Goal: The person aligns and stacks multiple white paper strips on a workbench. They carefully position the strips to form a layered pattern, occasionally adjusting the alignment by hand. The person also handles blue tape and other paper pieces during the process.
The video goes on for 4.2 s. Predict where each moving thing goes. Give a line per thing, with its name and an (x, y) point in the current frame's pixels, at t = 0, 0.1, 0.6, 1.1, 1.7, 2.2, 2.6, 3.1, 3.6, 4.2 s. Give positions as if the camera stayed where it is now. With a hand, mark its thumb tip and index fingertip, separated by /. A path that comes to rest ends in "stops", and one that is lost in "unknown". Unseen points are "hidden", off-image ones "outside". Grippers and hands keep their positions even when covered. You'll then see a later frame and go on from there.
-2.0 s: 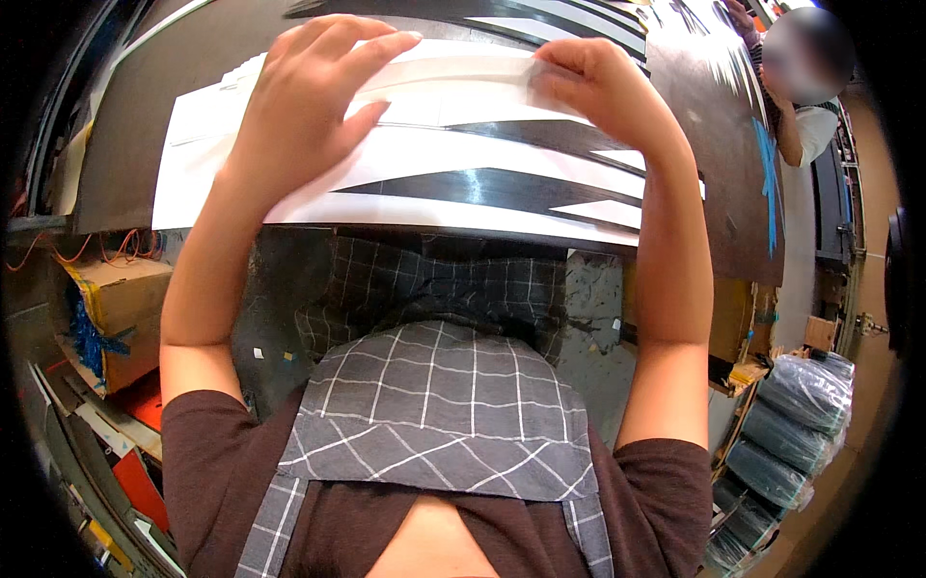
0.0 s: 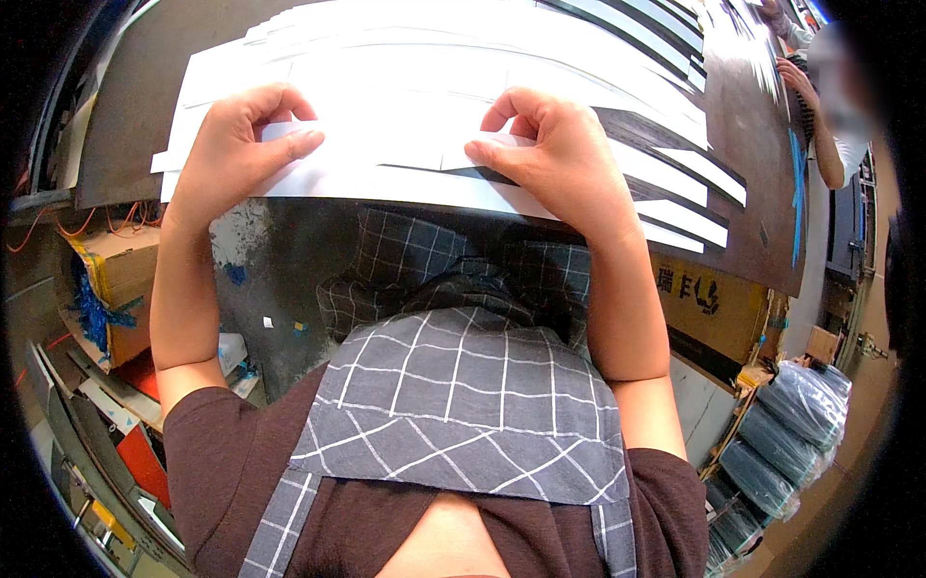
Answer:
black forked strip: (634, 189) (634, 189) (634, 189) (634, 189) (634, 189) (634, 189) (634, 189) (569, 172) (611, 114) (607, 117)
white paper strip: (369, 144) (368, 146) (367, 146) (363, 146) (360, 144) (359, 152) (358, 151) (356, 141) (418, 60) (359, 94)
left hand: (310, 145)/(302, 129) (309, 143)/(302, 128) (310, 143)/(303, 128) (313, 144)/(304, 126) (337, 165)/(408, 155) (342, 180)/(400, 156) (326, 195)/(346, 159) (322, 160)/(351, 114) (355, 75)/(390, 31) outside
right hand: (474, 149)/(491, 136) (471, 148)/(491, 135) (471, 146)/(491, 132) (458, 154)/(495, 134) (456, 154)/(493, 128) (407, 235)/(432, 148) (490, 236)/(560, 153) (656, 213)/(665, 181) (678, 135)/(684, 120) (684, 22)/(697, 9)

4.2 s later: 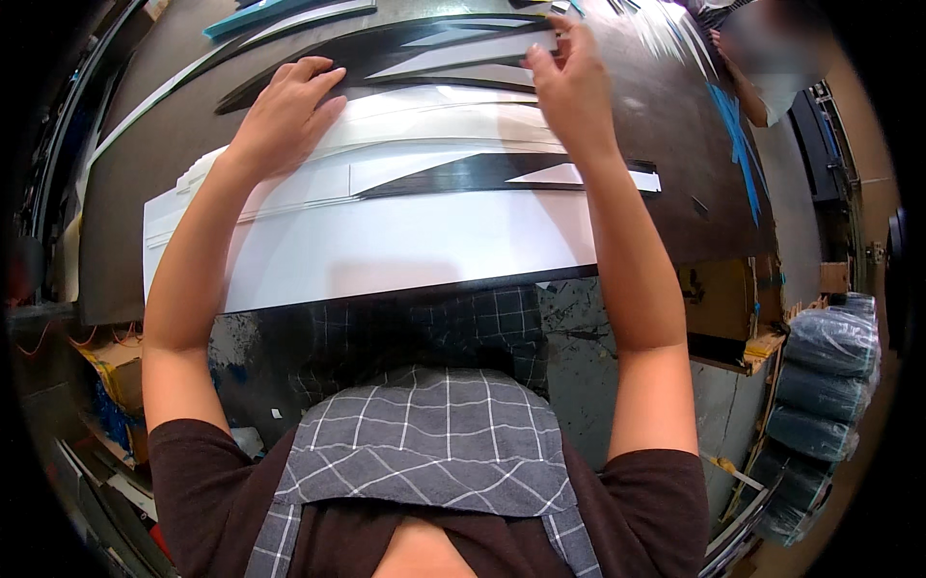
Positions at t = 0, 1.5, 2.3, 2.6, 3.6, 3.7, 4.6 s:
black forked strip: (383, 61) (482, 228) stops
white paper strip: hidden (332, 124) (297, 205) (301, 259) stops
left hand: (336, 101)/(337, 65) (349, 212)/(362, 178) (236, 238)/(258, 199) (242, 277)/(245, 236) (247, 261)/(237, 254) stops
right hand: (531, 47)/(544, 26) (475, 111)/(480, 109) (390, 216)/(332, 177) (379, 256)/(366, 207) (365, 240)/(379, 224) stops

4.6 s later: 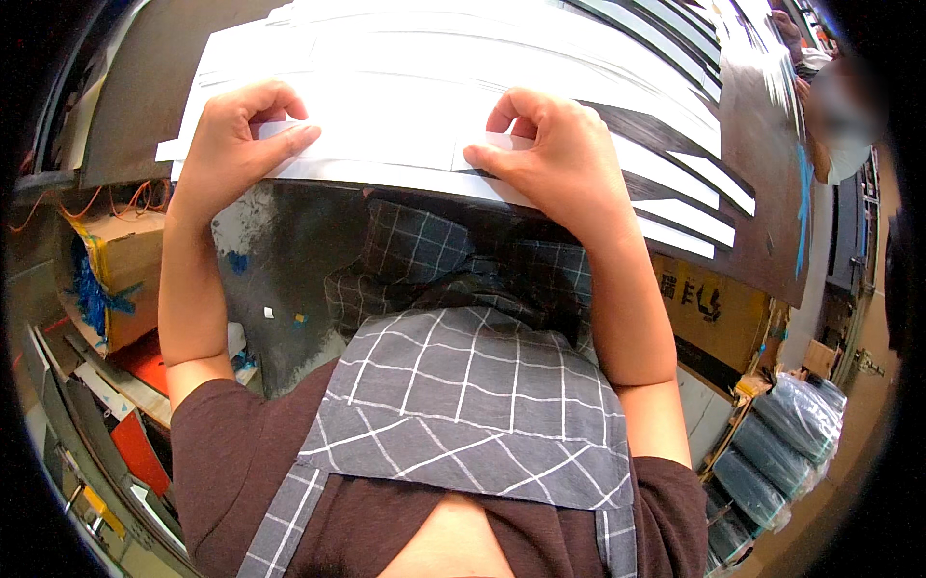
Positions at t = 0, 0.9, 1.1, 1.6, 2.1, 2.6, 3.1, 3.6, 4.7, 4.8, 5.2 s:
black forked strip: (638, 186) (638, 186) (638, 186) (638, 186) (613, 173) (656, 135) stops
white paper strip: (376, 142) (371, 147) (371, 151) (367, 145) (367, 119) (449, 58) stops
black forked strip: hidden hidden hidden hidden hidden hidden outside outside (592, 184) (657, 197) (657, 197)
white paper strip: hidden hidden hidden hidden hidden hidden hidden hidden (452, 11) (450, 10) (470, 1)
left hand: (307, 134)/(296, 124) (364, 172)/(423, 160) (362, 172)/(416, 156) (354, 191)/(398, 156) (382, 137)/(412, 93) (458, 8)/outside outside outside (459, 192)/(486, 160) (455, 184)/(484, 149) (433, 80)/(481, 22)
right hand: (473, 149)/(498, 133) (478, 146)/(500, 119) (427, 215)/(454, 141) (509, 243)/(568, 164) (668, 200)/(675, 183) (672, 72)/(679, 54) (664, 52)/(669, 33) (686, 30)/(685, 23) (607, 45)/(610, 37) (608, 47)/(610, 38) (621, 47)/(615, 37)

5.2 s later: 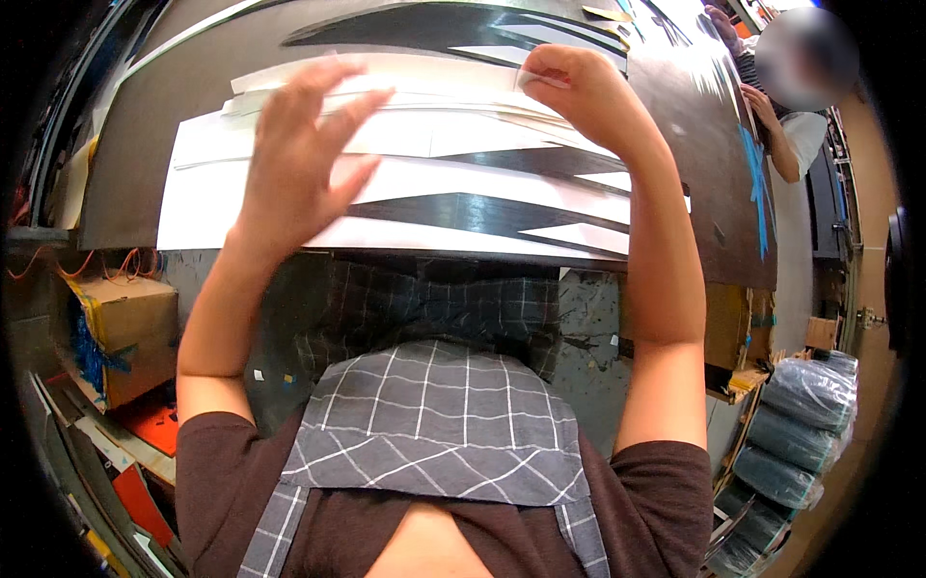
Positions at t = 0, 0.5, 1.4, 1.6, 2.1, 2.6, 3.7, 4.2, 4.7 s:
white paper strip: (391, 74) (354, 141) (343, 192) (343, 194) (343, 194) (343, 194) (342, 194) (333, 197) (380, 135)
left hand: (362, 152)/(388, 98) (271, 167)/(309, 120) (290, 188)/(288, 177) (291, 188)/(286, 178) (293, 188)/(288, 178) (294, 190)/(289, 180) (308, 194)/(336, 175) (327, 222)/(371, 207) (321, 224)/(358, 205)
right hand: (527, 86)/(522, 79) (476, 173)/(440, 123) (425, 191)/(441, 180) (422, 193)/(439, 181) (423, 195)/(441, 182) (420, 197)/(440, 178) (416, 196)/(441, 178) (378, 254)/(398, 197) (438, 269)/(489, 191)

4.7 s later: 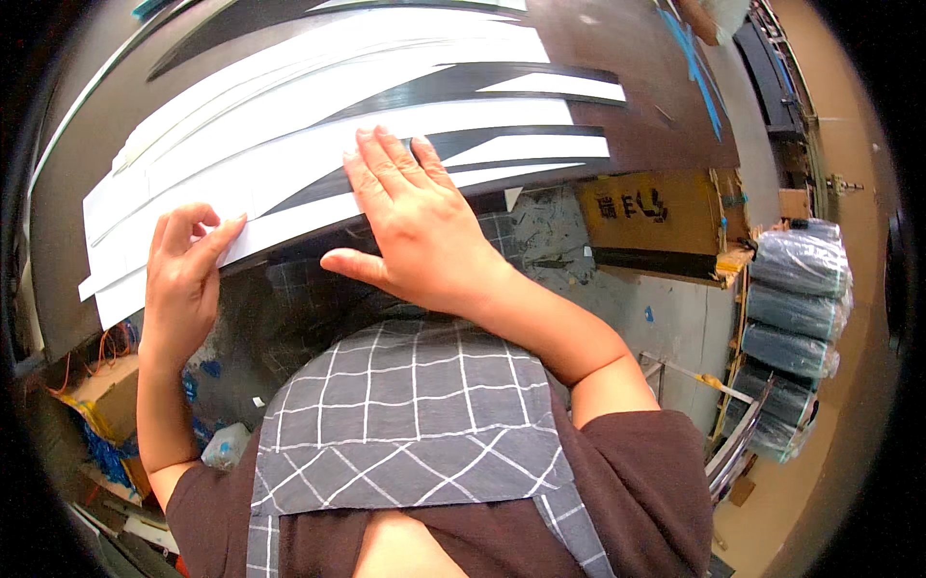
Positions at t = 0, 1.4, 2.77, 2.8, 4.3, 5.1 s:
black forked strip: hidden hidden (414, 155) (415, 154) (471, 132) (471, 132)
white paper strip: hidden hidden (260, 74) (258, 73) (271, 61) (243, 200)
left hand: (214, 252)/(237, 219) (270, 53)/(282, 16) (352, 185)/(373, 154) (354, 183)/(375, 153) (247, 75)/(252, 51) (188, 225)/(182, 209)
right hand: (333, 252)/(363, 148) (494, 12)/outside (414, 24)/(412, 9) (414, 22)/(411, 8) (394, 15)/(401, 9) (347, 152)/(348, 131)

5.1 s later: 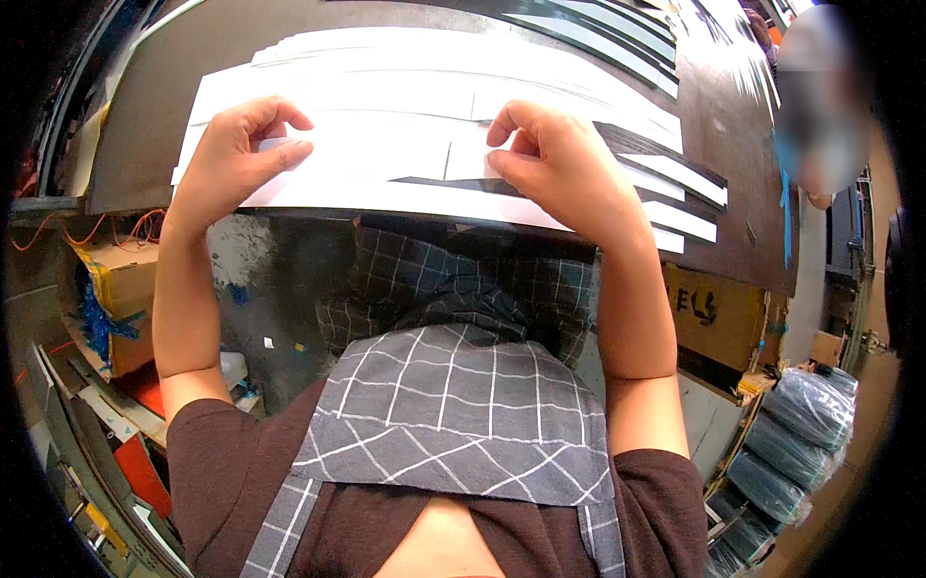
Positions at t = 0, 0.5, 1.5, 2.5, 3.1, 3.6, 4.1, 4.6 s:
black forked strip: (499, 186) (499, 186) (499, 186) (499, 186) (499, 186) (499, 186) (499, 186) (573, 194)
left hand: (303, 152)/(301, 134) (305, 158)/(299, 147) (302, 162)/(297, 150) (296, 168)/(292, 147) (348, 189)/(399, 179) (347, 190)/(406, 173) (339, 213)/(397, 180) (369, 187)/(396, 144)
right hand: (491, 159)/(497, 140) (471, 161)/(490, 148) (464, 168)/(490, 149) (464, 167)/(488, 148) (451, 163)/(465, 145) (398, 252)/(439, 164) (488, 237)/(544, 172) (622, 215)/(630, 191)

